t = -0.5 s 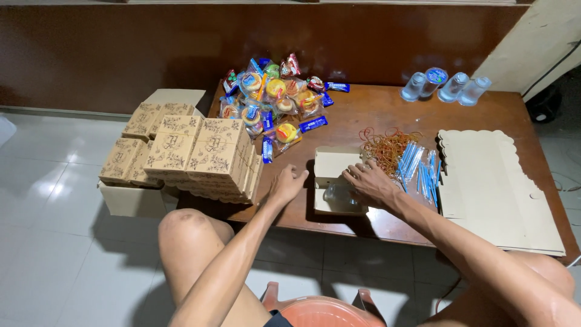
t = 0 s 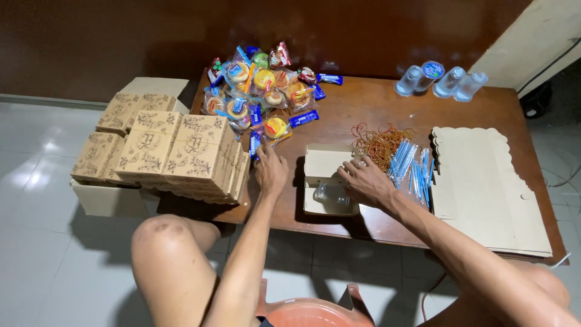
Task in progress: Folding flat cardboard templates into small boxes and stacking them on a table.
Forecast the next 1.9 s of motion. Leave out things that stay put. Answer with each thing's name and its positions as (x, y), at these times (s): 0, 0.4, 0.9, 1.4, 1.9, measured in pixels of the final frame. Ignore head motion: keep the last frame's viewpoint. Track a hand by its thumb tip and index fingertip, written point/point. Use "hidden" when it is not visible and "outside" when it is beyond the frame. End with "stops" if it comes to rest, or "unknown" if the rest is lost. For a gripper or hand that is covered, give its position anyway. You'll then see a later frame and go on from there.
small blue snack packet: (255, 144) (257, 138) (276, 154) (279, 176) (344, 187)
left hand: (280, 159)/(268, 144) (273, 160)/(258, 141) (278, 168)/(271, 158) (286, 183)/(274, 178) (339, 195)/(341, 180)
right hand: (354, 178)/(342, 168) (352, 176)/(349, 160) (352, 171)/(349, 157) (354, 171)/(349, 159) (364, 162)/(359, 153)

